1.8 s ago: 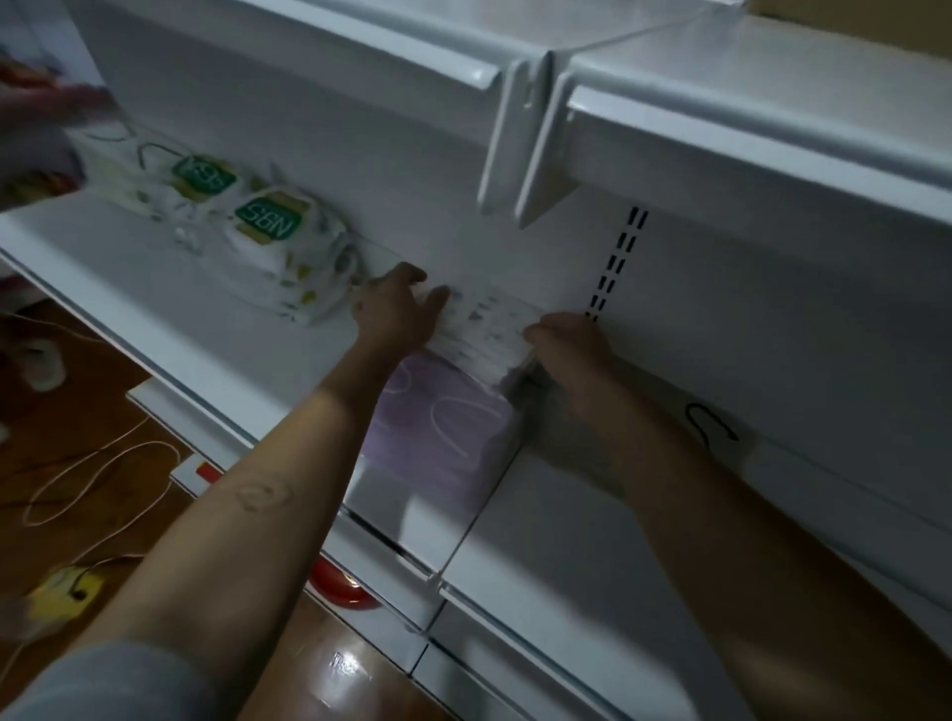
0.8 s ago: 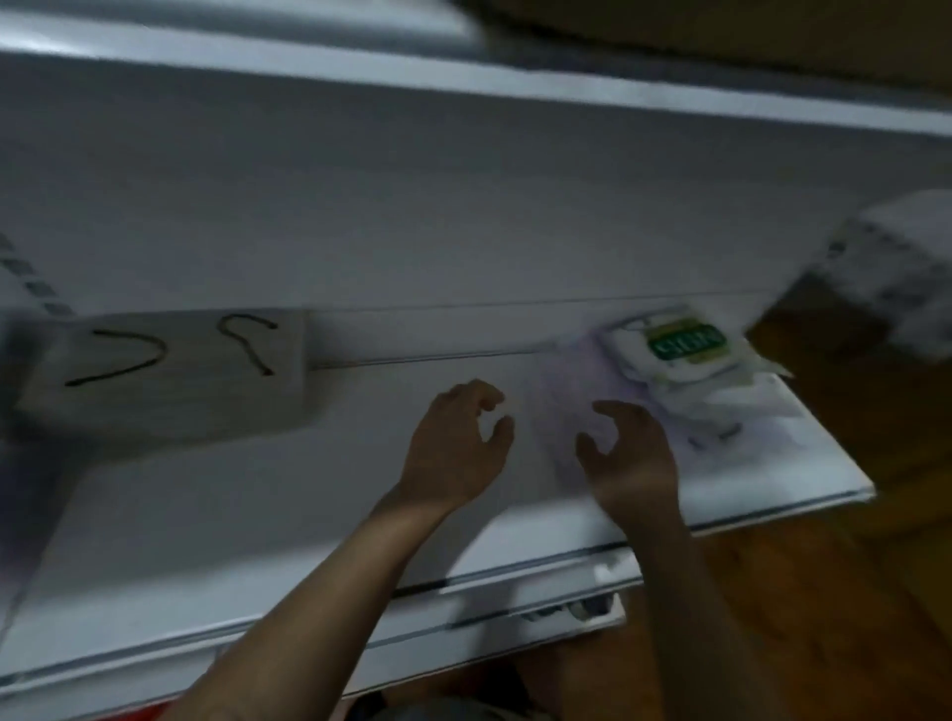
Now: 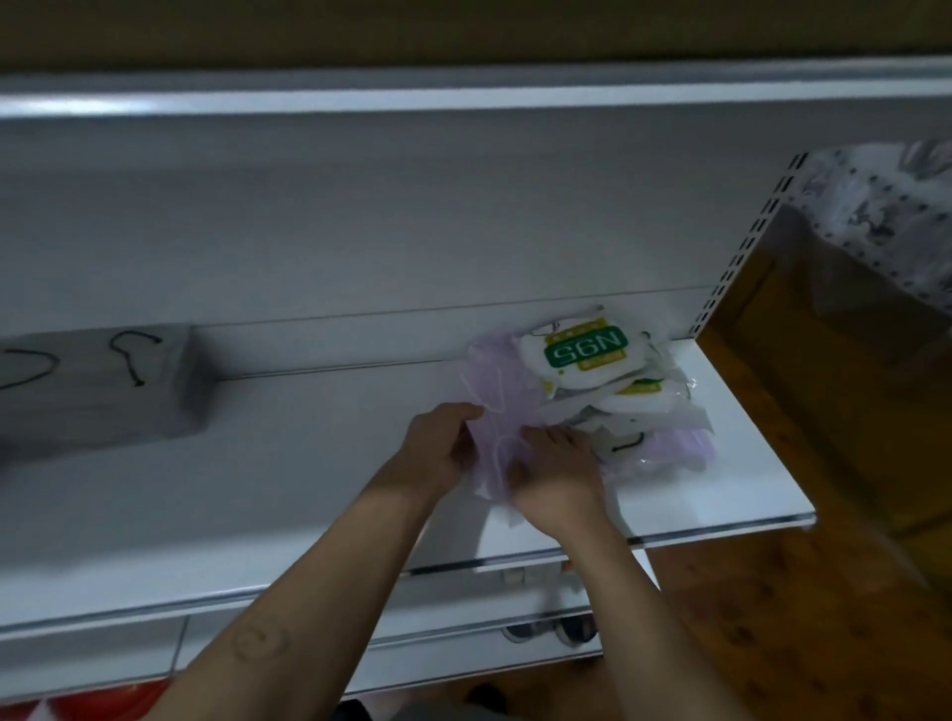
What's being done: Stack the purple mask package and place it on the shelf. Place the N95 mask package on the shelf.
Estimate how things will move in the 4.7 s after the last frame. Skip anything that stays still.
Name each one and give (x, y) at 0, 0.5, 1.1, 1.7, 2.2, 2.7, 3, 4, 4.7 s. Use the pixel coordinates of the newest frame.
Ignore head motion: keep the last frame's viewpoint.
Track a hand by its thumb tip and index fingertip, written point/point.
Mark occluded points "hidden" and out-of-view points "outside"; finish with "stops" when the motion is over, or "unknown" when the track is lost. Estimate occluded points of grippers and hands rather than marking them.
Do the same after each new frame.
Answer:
bunch of N95 mask packages: (589, 354) (589, 354) (589, 354) (589, 354) (470, 383) (548, 379) (549, 380) (156, 454) (153, 499)
purple mask package: (498, 424) (428, 450) (348, 493) (363, 482) (378, 464) (367, 454) stops
left hand: (481, 422)/(488, 419) (444, 436)/(384, 399) (320, 483)/(324, 443) (353, 465)/(344, 444) (365, 455)/(357, 424) (463, 414)/(442, 390) (532, 372)/(516, 397) outside (62, 548)/(69, 508)
right hand: (524, 466)/(524, 467) (466, 492)/(448, 474) (443, 496)/(440, 476) (433, 437)/(433, 433) (468, 388)/(512, 340) (546, 382)/(592, 368) (549, 391)/(590, 363) (135, 507)/(150, 450) (70, 566)/(148, 453)

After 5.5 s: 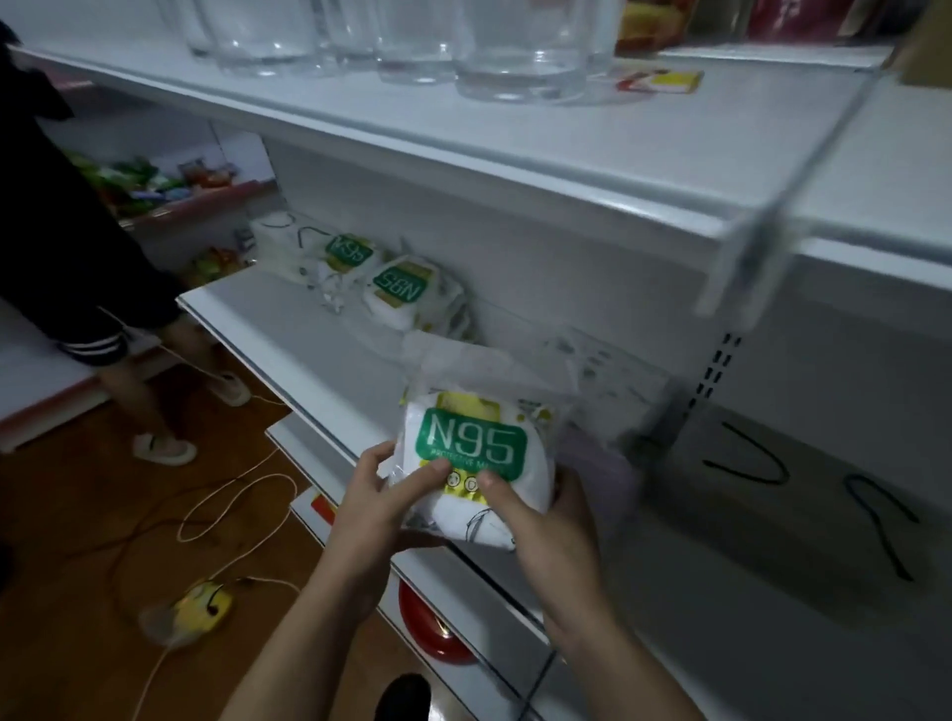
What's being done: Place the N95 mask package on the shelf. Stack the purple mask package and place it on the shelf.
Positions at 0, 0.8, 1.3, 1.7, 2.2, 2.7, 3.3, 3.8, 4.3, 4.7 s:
bunch of N95 mask packages: (473, 449) (357, 218) (398, 267) (389, 267) (403, 273) (401, 269) (395, 267) (403, 272) stops
left hand: (452, 469)/(424, 441) (283, 199)/(312, 209) (308, 217)/(311, 215) (348, 240)/(343, 228) (358, 241)/(380, 245) (356, 238)/(369, 229) (318, 278)/(311, 305) (344, 296)/(340, 299) (585, 465)/(584, 453) outside
right hand: (480, 477)/(513, 455) (360, 225)/(375, 228) (410, 259)/(425, 280) (382, 270)/(414, 242) (355, 320)/(404, 261) (360, 306)/(406, 248) (363, 310)/(396, 247) (406, 327)/(447, 286) (664, 535)/(751, 508) outside

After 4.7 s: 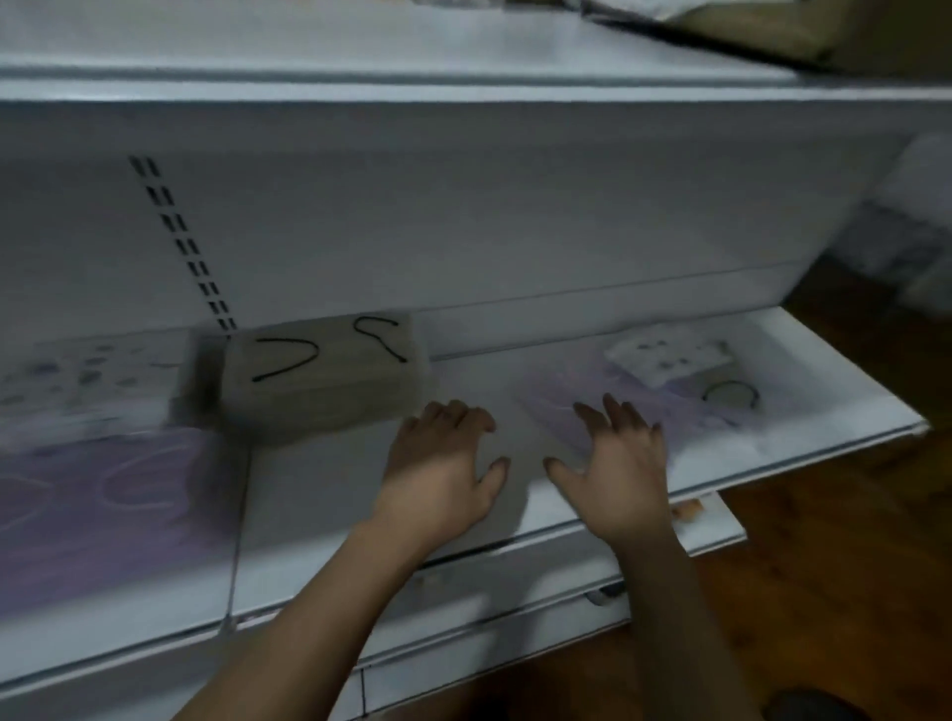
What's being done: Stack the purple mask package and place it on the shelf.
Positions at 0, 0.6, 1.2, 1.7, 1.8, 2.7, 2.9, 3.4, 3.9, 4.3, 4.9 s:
white patterned mask package: (666, 354) (666, 354) (623, 369) (635, 320) (632, 297) (363, 464) (323, 451) (128, 394) (113, 371) (113, 373) (101, 367)
left hand: (504, 462)/(484, 443) (595, 409)/(594, 408) (575, 414)/(587, 406) (583, 405)/(533, 399) (563, 396)/(509, 385) (353, 479)/(340, 456) (313, 466)/(296, 451) (3, 435)/outside (21, 405)/outside (39, 410)/outside (402, 424)/(392, 406)
right hand: (544, 453)/(574, 402) (603, 456)/(617, 436) (631, 397)/(642, 336) (651, 320)/(648, 326) (661, 309)/(649, 295) (367, 487)/(363, 447) (342, 493)/(345, 462) (179, 388)/(211, 360) (119, 319)/(161, 332) (122, 391)/(136, 358) (423, 404)/(428, 367)

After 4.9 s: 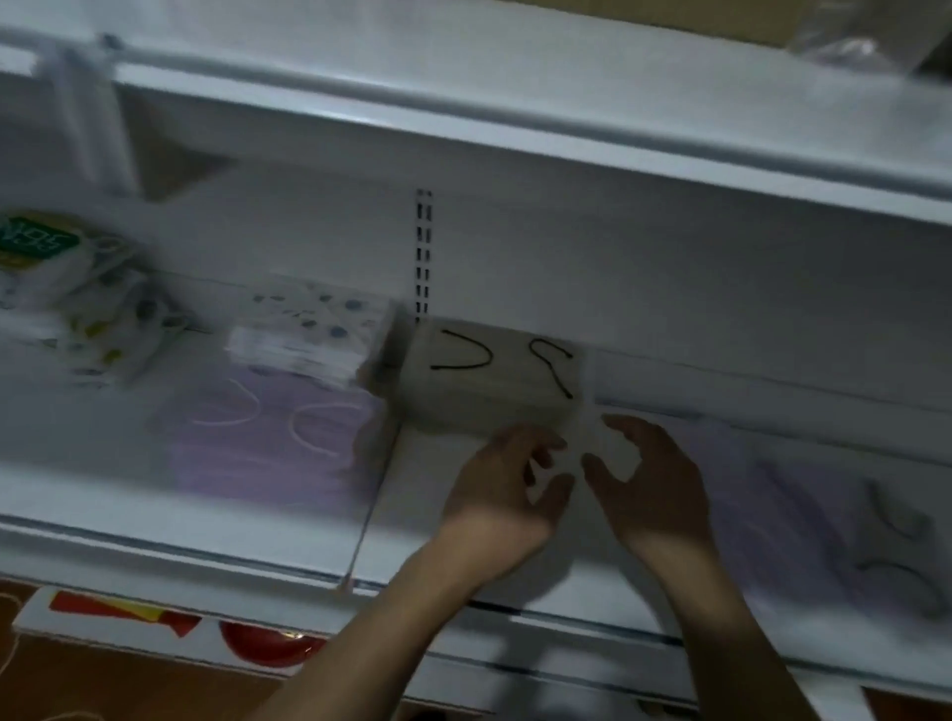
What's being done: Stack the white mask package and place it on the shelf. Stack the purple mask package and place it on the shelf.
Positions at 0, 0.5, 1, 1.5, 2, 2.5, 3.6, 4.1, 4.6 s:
purple mask package: (744, 513) (730, 511) (763, 517) (776, 519) (755, 500) stops
grey mask package with black loops: (895, 547) (895, 547) (866, 536) outside (697, 487) (525, 392) (509, 359) stops
left hand: (568, 472)/(562, 448) (736, 504)/(672, 484) (792, 507)/(771, 503) (807, 501)/(756, 467) (696, 458)/(682, 452) (451, 405)/(420, 392) (485, 411)/(476, 373) (856, 548)/(824, 505) (928, 623)/(884, 550)
right hand: (586, 454)/(601, 417) (786, 550)/(773, 541) (888, 553)/(940, 541) outside (788, 560)/(768, 538) (614, 375)/(641, 355) (576, 421)/(609, 378) (909, 549)/(911, 532) outside

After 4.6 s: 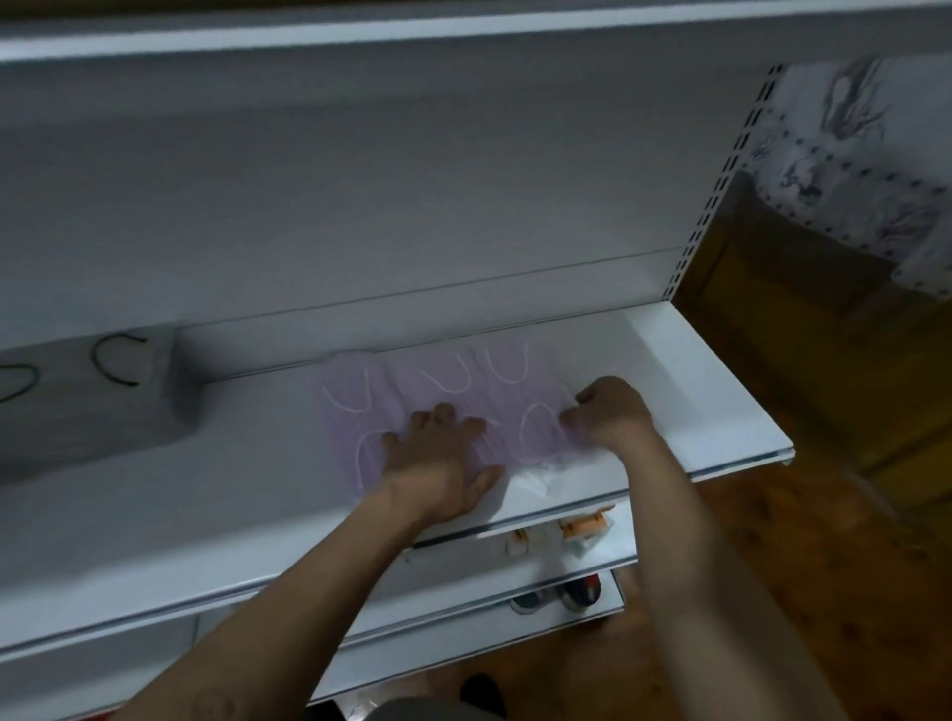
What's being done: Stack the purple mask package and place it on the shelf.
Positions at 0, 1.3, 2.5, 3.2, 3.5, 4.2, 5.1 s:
white patterned mask package: (538, 476) (539, 416) (437, 410) (60, 457) outside outside outside
purple mask package: (528, 398) (477, 387) (493, 365) hidden hidden hidden hidden
left hand: (499, 467)/(481, 415) (442, 404)/(433, 383) (432, 419)/(422, 398) outside outside outside outside
right hand: (568, 420)/(581, 420) (560, 431)/(563, 423) (448, 436)/(458, 414) (165, 427)/(200, 441) outside outside outside

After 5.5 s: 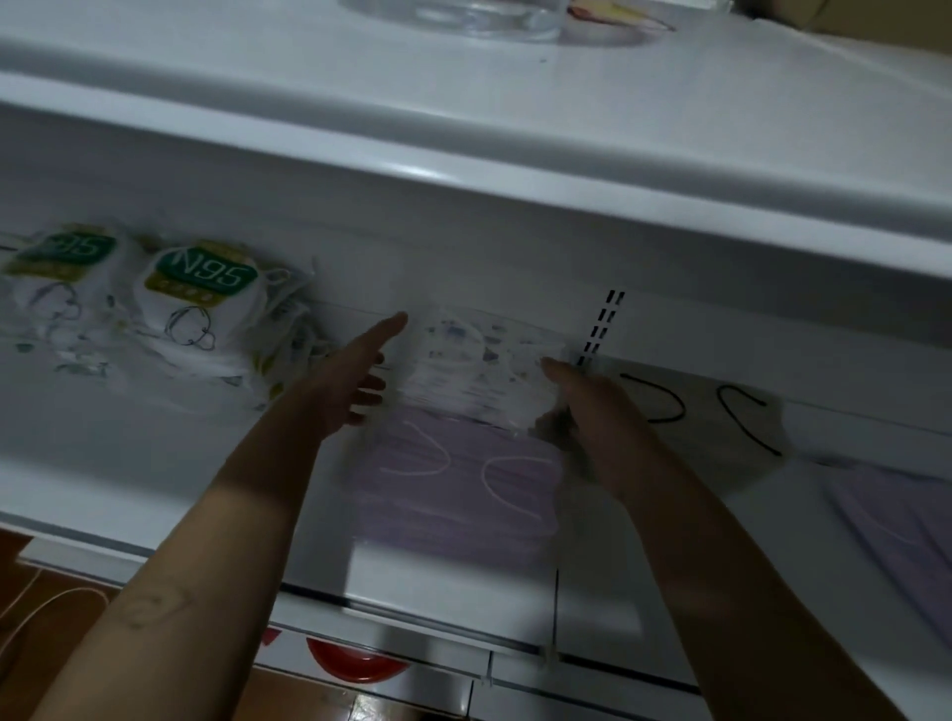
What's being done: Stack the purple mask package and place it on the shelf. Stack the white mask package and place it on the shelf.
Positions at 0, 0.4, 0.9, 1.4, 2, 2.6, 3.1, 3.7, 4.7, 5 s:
stack of white patterned mask packages: (473, 375) (476, 375) (487, 376) (487, 376) (481, 374) (467, 374) (408, 361) (399, 360) stops
grey mask package with black loops: (699, 410) (699, 410) (699, 410) (699, 410) (699, 410) (699, 410) (699, 410) (699, 410) (694, 411) (653, 403)
white patterned mask package: (476, 351) (478, 349) (490, 353) (490, 353) (483, 349) (468, 345) (407, 331) stops
stack of grey mask packages: (699, 431) (699, 431) (699, 431) (699, 431) (699, 431) (699, 431) (699, 431) (699, 431) (685, 439) (646, 430)
left hand: (412, 314)/(398, 362) (427, 331)/(411, 365) (379, 379)/(348, 388) (381, 402)/(362, 409) (412, 333)/(387, 368) (437, 335)/(428, 362) (336, 353)/(321, 363) (368, 442)/(308, 435) (662, 405)/(605, 415) (621, 383)/(563, 353)
right hand: (529, 351)/(532, 381) (512, 354)/(514, 369) (594, 412)/(577, 427) (635, 497)/(615, 496) (534, 332)/(532, 351) (474, 365)/(485, 378) (413, 357)/(422, 368) (559, 400)/(561, 381) (749, 419)/(735, 430) (690, 418)/(683, 434)

